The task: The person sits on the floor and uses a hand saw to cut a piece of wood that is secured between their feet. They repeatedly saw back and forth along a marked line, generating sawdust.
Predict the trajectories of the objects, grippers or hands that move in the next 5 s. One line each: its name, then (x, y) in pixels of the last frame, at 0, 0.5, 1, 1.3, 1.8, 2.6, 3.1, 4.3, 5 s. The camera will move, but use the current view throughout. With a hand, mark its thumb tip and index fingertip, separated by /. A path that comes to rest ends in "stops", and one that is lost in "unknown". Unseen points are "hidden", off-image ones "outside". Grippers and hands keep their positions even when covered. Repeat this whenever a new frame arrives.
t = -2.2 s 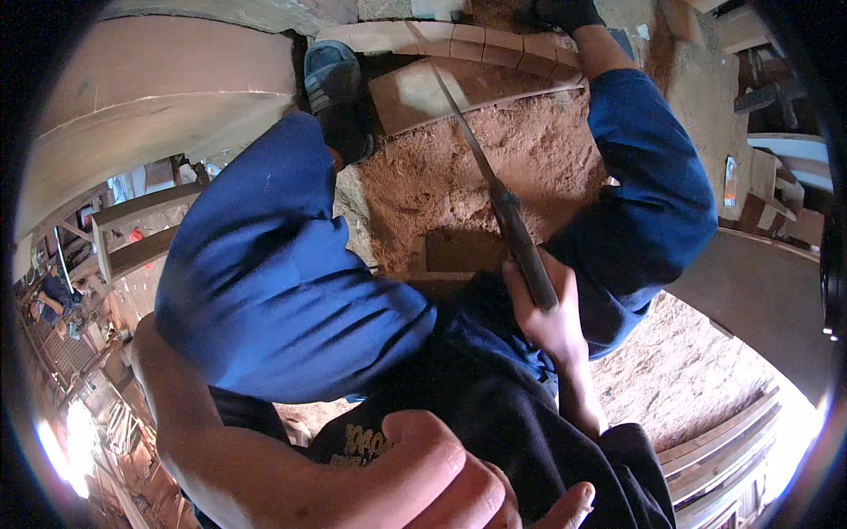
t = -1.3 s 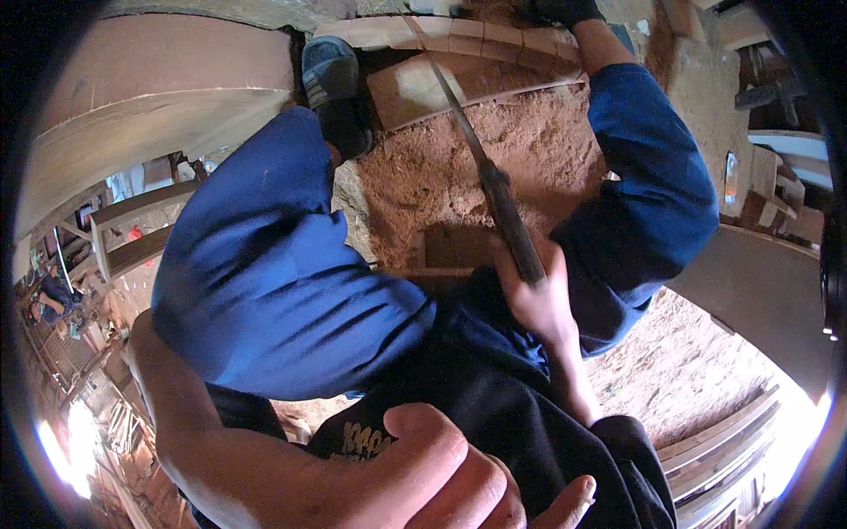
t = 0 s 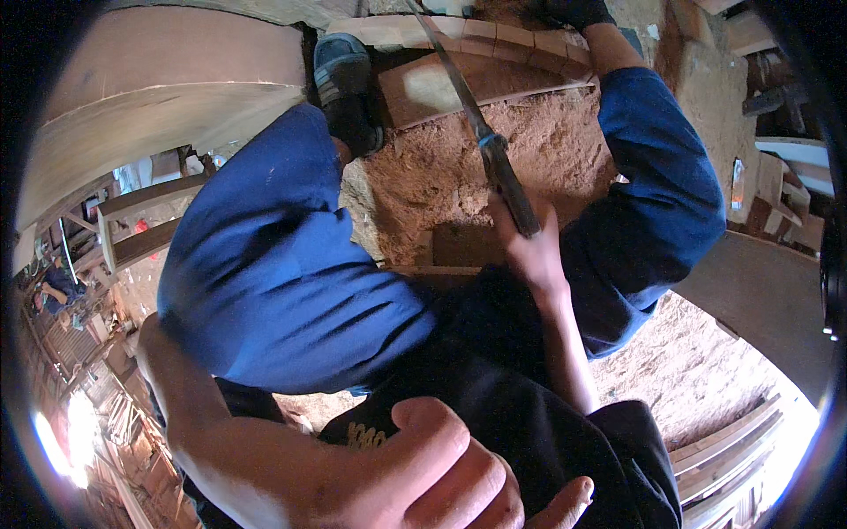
hand saw with dark handle: (480, 128) (488, 143) (497, 173) (487, 123) (485, 135) (484, 127) (489, 148) (488, 131) (513, 207)
left hand: (483, 452)/(547, 457) (472, 456)/(536, 462) (470, 457)/(536, 463) (462, 474)/(529, 482) (462, 498)/(535, 503) (447, 457)/(519, 463) (455, 453)/(522, 455) (459, 448)/(518, 447) (452, 442)/(504, 441)
right hand: (506, 220)/(504, 220) (509, 223)/(508, 225) (508, 244)/(508, 238) (503, 202)/(503, 214) (505, 221)/(506, 225) (504, 219)/(506, 223) (507, 238)/(512, 240) (507, 215)/(506, 221) (518, 272)/(521, 274)

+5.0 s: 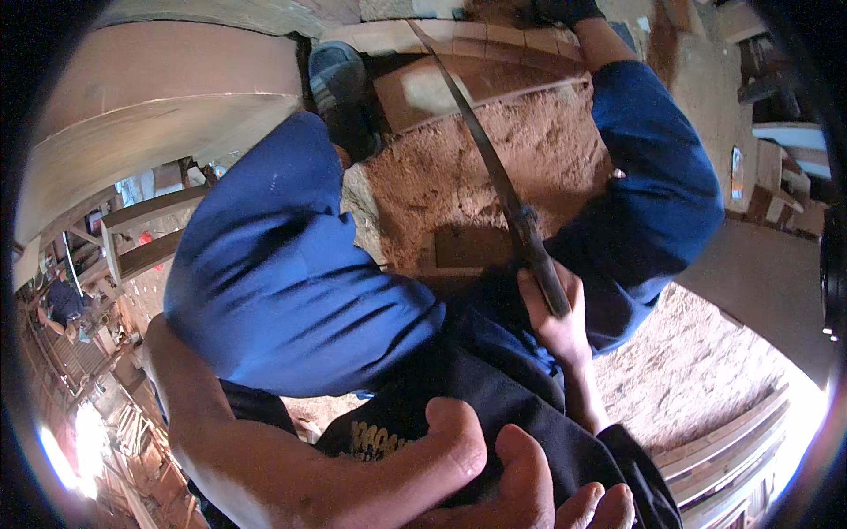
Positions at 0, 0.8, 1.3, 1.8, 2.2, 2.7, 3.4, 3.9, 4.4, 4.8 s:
hand saw with dark handle: (512, 204) (523, 197) (509, 186) (493, 144) (503, 161) (485, 130) (513, 191) (494, 159) (489, 126) (487, 135)
left hand: (454, 435)/(507, 433) (456, 427)/(507, 424) (459, 430)/(507, 424) (461, 425)/(507, 418) (460, 416)/(503, 410) (462, 413)/(502, 403) (464, 408)/(498, 397) (465, 408)/(499, 399) (459, 399)/(491, 387) (462, 392)/(492, 378)
right hand: (519, 268)/(522, 270) (532, 265)/(530, 259) (519, 247)/(519, 248) (512, 213)/(513, 220) (519, 226)/(519, 232) (510, 213)/(507, 218) (530, 260)/(525, 254) (516, 226)/(515, 237) (504, 203)/(506, 207) (505, 208)/(504, 211)

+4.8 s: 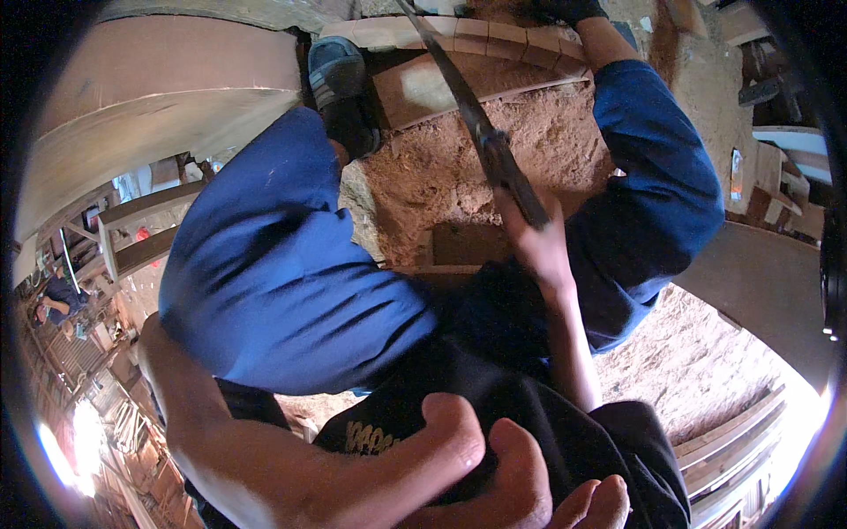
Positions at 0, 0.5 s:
left hand: (460, 395)/(490, 381) (505, 418)/(552, 406)

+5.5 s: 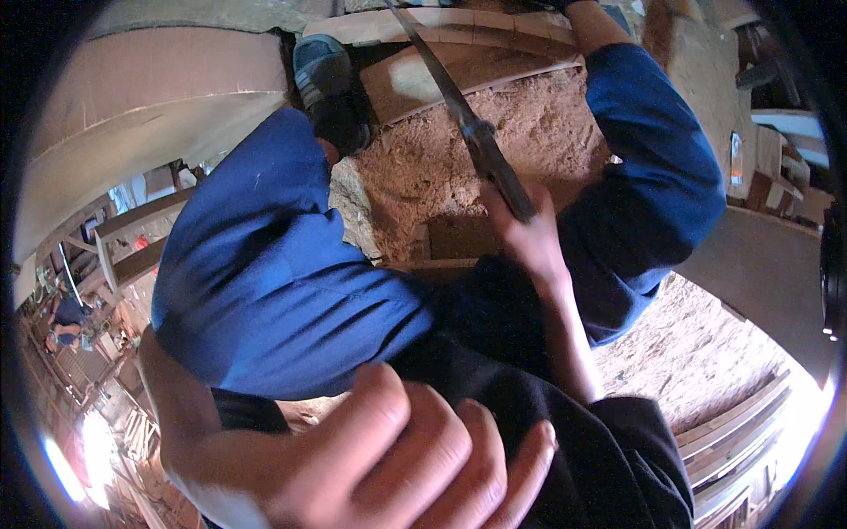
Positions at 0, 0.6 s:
hand saw with dark handle: (468, 123) (496, 182)
left hand: (471, 426)/(541, 425) (381, 387)/(427, 264)
right hand: (489, 194)/(491, 205) (513, 255)/(513, 257)

